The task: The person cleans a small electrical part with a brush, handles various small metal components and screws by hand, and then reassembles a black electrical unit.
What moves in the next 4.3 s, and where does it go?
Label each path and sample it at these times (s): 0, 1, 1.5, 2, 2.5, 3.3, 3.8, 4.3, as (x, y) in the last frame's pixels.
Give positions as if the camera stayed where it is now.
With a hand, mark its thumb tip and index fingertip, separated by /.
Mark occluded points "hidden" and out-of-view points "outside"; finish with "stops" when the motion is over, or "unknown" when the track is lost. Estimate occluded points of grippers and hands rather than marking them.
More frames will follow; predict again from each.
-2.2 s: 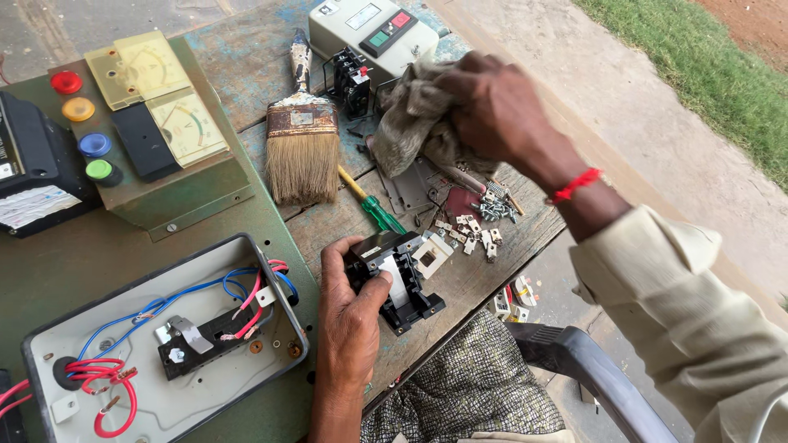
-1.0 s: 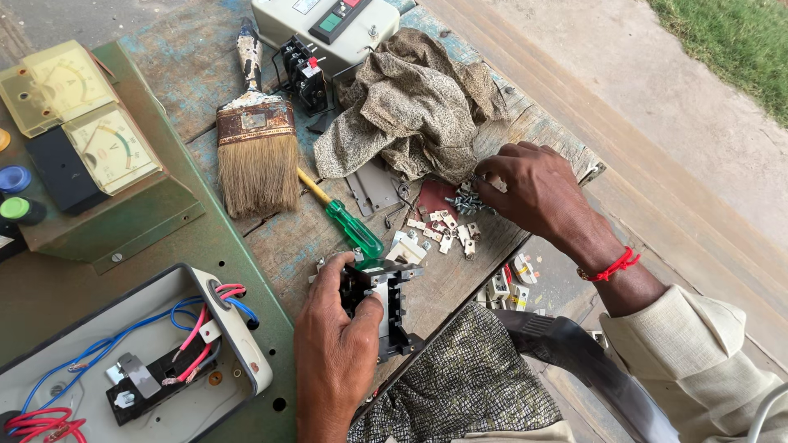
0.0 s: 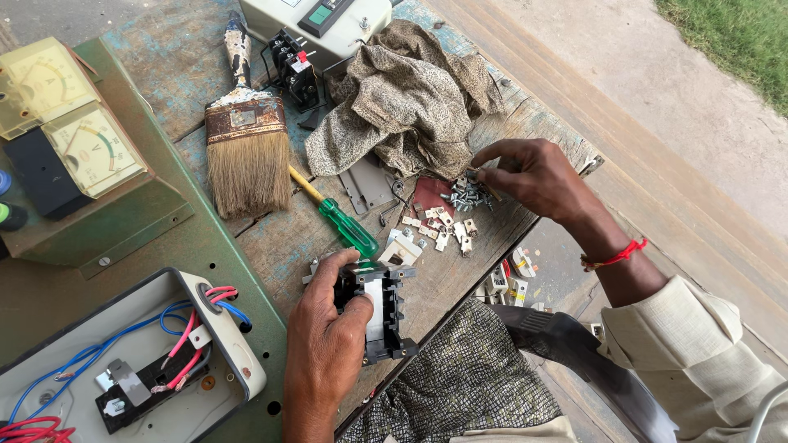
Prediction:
black contactor housing: (376, 313) (374, 311) (376, 319) (364, 332) (325, 284) (310, 231) (318, 237) (309, 241)
small metal coil spring: hidden (479, 152) (469, 185) (418, 266) (417, 284) (412, 287) (414, 287) (408, 277)
left hand: (364, 296)/(352, 251) (363, 295)/(353, 255) (353, 307)/(348, 267) (344, 324)/(333, 280) (303, 279)/(298, 235) (290, 232)/(299, 210) (300, 232)/(301, 207) (293, 228)/(279, 186)
right hand: (485, 177)/(478, 167) (501, 129)/(474, 148) (496, 185)/(471, 178) (440, 267)/(422, 260) (433, 286)/(416, 285) (425, 290)/(409, 291) (424, 290)/(409, 293) (418, 285)/(393, 268)

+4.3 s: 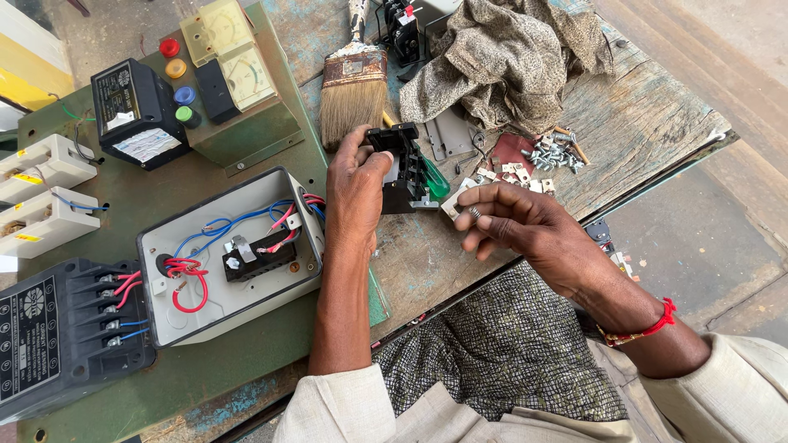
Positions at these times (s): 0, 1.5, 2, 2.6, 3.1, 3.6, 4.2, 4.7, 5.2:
black contactor housing: (396, 169) (383, 180) stops
small metal coil spring: (474, 213) (441, 217) (450, 255) (461, 322) (462, 351) (472, 357) (487, 350) (474, 334) (450, 349)
left hand: (386, 155)/(380, 124) (441, 231)/(433, 212) (451, 274)/(441, 266) (453, 326)/(454, 318) (463, 367)/(462, 350) (468, 365)/(473, 357) (471, 371)/(467, 373) (437, 354)/(440, 354) (468, 366)/(461, 345)
right hand: (481, 219)/(463, 204) (461, 213)/(448, 199) (469, 260)/(454, 243) (515, 308)/(488, 306) (480, 325)/(473, 331) (497, 338)/(485, 351) (520, 319)/(521, 339) (523, 302)/(520, 318) (479, 323)/(477, 338)

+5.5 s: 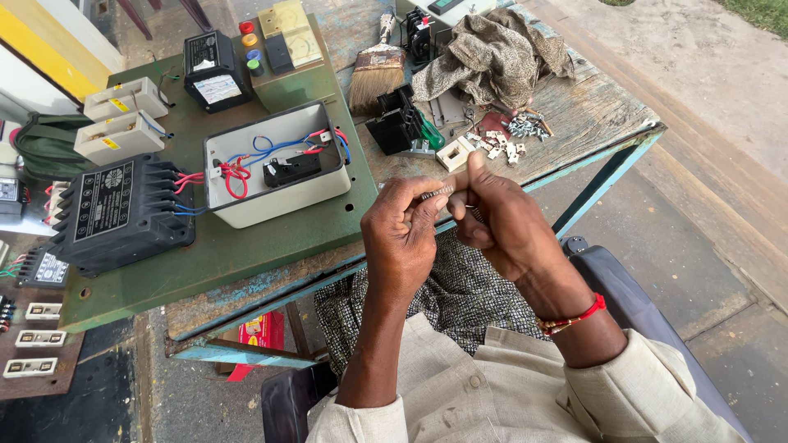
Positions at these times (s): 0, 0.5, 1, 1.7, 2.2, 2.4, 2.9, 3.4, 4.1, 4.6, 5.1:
small metal coil spring: (435, 192) (428, 224) hidden hidden hidden hidden hidden hidden hidden hidden hidden
small metal coil spring: hidden (462, 211) (466, 193) (467, 186) (468, 182) (475, 184) (500, 181) (499, 177) (478, 183) stops
left hand: (443, 196)/(439, 184) (412, 207)/(419, 200) (465, 200)/(462, 203) (456, 199)/(459, 185) (473, 185)/(471, 169) (477, 186)/(477, 174) (486, 181)/(487, 171) (479, 178)/(479, 172) (485, 187)/(485, 175) (482, 185)/(480, 178) (480, 185)/(472, 177)
right hand: (475, 162)/(455, 193) (471, 197)/(467, 169) (476, 184)/(484, 157) (468, 172)/(457, 182) (478, 169)/(474, 196) (485, 179)/(479, 199) (516, 171)/(515, 191) (522, 167)/(524, 190) (491, 173)/(488, 194) (490, 176)/(487, 193) (493, 169)/(498, 191)

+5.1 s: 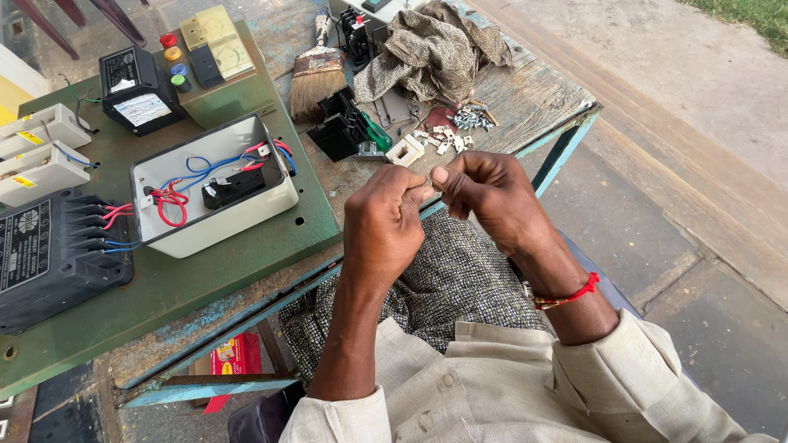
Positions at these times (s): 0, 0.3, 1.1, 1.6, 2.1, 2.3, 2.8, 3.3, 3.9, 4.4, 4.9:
small metal coil spring: (427, 183) (425, 182) (413, 188) (418, 187) (418, 185) (410, 189) (418, 189) (417, 198) (408, 203) (395, 202) (394, 199)
left hand: (430, 189)/(420, 182) (414, 186)/(411, 182) (410, 192)/(407, 183) (409, 195)/(405, 186) (410, 190)/(404, 182) (406, 193)/(405, 182) (414, 197)/(408, 182) (423, 207)/(418, 185) (406, 208)/(407, 183) (387, 215)/(389, 188) (377, 217)/(383, 194)
right hand: (441, 171)/(450, 193) (440, 171)/(449, 189) (423, 180)/(426, 201) (429, 177)/(432, 198) (432, 171)/(435, 192) (424, 181)/(425, 202) (451, 159)/(421, 187) (434, 182)/(408, 194) (419, 186)/(399, 201) (404, 197)/(403, 207) (409, 188)/(405, 206)

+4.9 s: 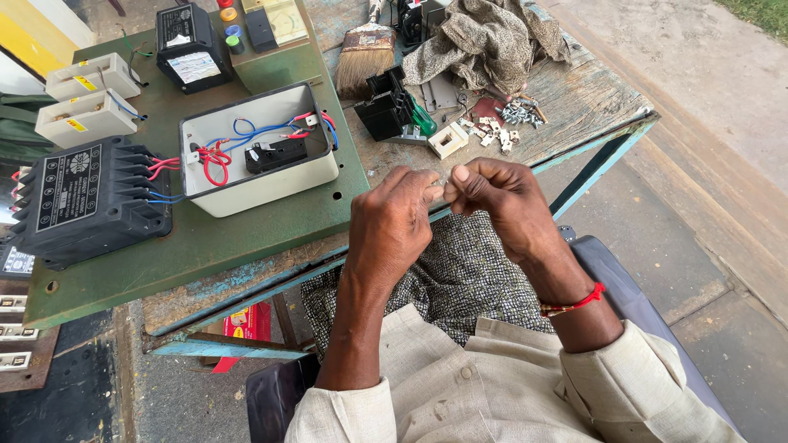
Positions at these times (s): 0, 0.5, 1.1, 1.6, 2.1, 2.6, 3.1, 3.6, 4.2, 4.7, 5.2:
small metal coil spring: hidden hidden hidden hidden (402, 194) (414, 196) (450, 156) (451, 174) (445, 174) (463, 180) (475, 150)
small metal coil spring: (442, 182) (442, 176) (433, 181) (438, 185) (391, 154) (400, 156) (417, 165) (418, 166) (421, 175) hidden hidden
left hand: (423, 197)/(434, 175) (412, 186)/(417, 174) (437, 186)/(436, 168) (444, 186)/(445, 170) (389, 165)/(405, 167) (394, 166)/(411, 168) (411, 172)/(426, 165) (416, 177)/(422, 169) (417, 176)/(426, 167) (440, 184)/(433, 141) (410, 102)/(332, 96)
right hand: (459, 172)/(451, 191) (465, 162)/(460, 183) (450, 170)/(433, 192) (462, 168)/(438, 187) (435, 193)/(430, 178) (410, 210)/(416, 192) (463, 159)/(439, 165) (464, 163)/(443, 168) (460, 166)/(442, 170) (451, 168)/(445, 175) (486, 145)/(477, 150)

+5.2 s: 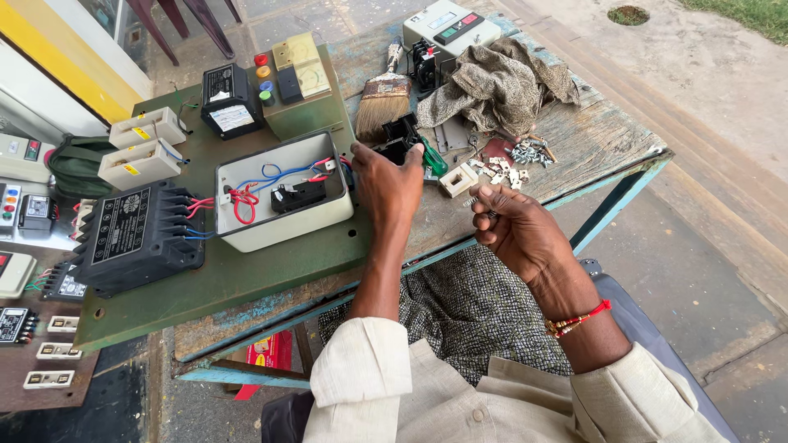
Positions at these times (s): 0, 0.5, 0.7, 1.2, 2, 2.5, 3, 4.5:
black contactor housing: (400, 139) (405, 143) (422, 168) (418, 213) (424, 224) (421, 226) (437, 216) (425, 225)
small metal coil spring: (478, 193) (485, 188) (492, 172) hidden hidden hidden hidden hidden
left hand: (418, 149)/(347, 145) (418, 155)/(382, 146) (434, 195)/(397, 162) (439, 242)/(406, 193) (451, 247)/(419, 197) (447, 249)/(415, 200) (440, 250)/(412, 201) (440, 253)/(411, 204)
right hand: (488, 188)/(480, 193) (496, 188)/(484, 185) (507, 172)/(499, 174) (438, 195)/(438, 186) (429, 201)/(432, 190) (428, 209)/(429, 190) (492, 128)/(483, 140) (444, 227)/(438, 210)

